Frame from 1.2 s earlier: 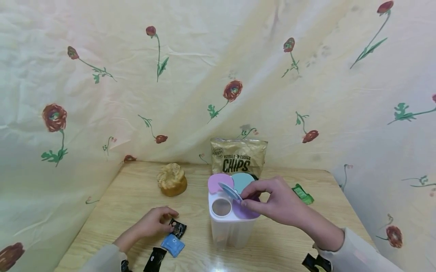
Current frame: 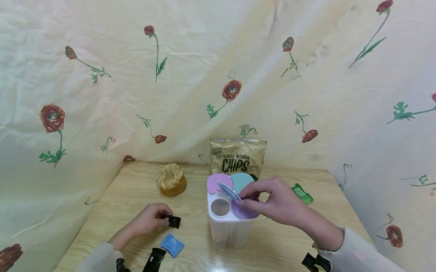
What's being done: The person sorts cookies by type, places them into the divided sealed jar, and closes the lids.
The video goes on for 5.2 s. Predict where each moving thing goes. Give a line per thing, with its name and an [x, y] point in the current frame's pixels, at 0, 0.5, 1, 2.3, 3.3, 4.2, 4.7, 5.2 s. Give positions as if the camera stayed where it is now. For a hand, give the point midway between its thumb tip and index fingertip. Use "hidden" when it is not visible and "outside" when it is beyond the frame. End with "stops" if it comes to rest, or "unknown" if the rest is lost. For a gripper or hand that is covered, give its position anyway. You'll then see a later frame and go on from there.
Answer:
black cookie packet with printed logo: [172, 221] [175, 212] [186, 202] [218, 203] [222, 209] hidden hidden hidden
left hand: [178, 219] [182, 205] [194, 195] [227, 199] [233, 210] [216, 199] [192, 210] [186, 227]

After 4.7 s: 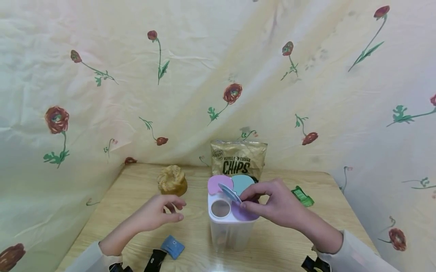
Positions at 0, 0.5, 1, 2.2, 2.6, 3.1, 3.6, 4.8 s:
blue cookie packet: [173, 247] [173, 247] [174, 247] [174, 241] [173, 233] [182, 215] [193, 197] [218, 202]
left hand: [192, 212] [187, 228] [184, 234] [182, 237] [184, 230] [189, 215] [200, 196] [225, 205]

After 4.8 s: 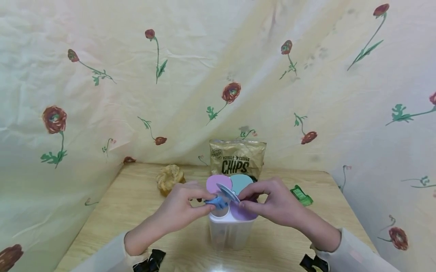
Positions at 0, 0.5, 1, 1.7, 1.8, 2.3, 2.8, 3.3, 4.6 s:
black cookie packet: [156, 260] [156, 260] [156, 260] [156, 260] [156, 260] [156, 260] [156, 260] [156, 260] [163, 242]
left hand: [224, 205] [227, 203] [229, 213] [201, 214] [196, 216] [174, 235] [168, 251] [167, 257] [172, 235]

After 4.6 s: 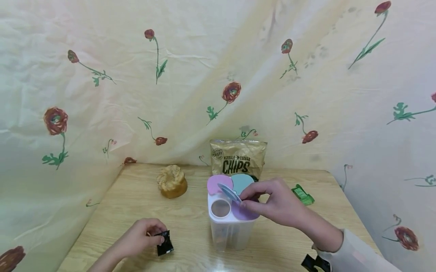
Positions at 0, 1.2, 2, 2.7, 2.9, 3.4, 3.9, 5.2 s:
black cookie packet: [163, 243] [208, 198] [218, 204] [223, 208] [224, 208] hidden hidden hidden
light blue flip lid of the divided jar: [231, 193] [230, 193] [230, 193] [230, 194] [230, 194] [229, 194] [230, 195] [221, 204]
left hand: [173, 236] [209, 193] [224, 204] [232, 210] [233, 209] [233, 219] [228, 197] [225, 208]
right hand: [248, 204] [249, 203] [248, 204] [247, 203] [248, 203] [247, 204] [247, 205] [255, 193]

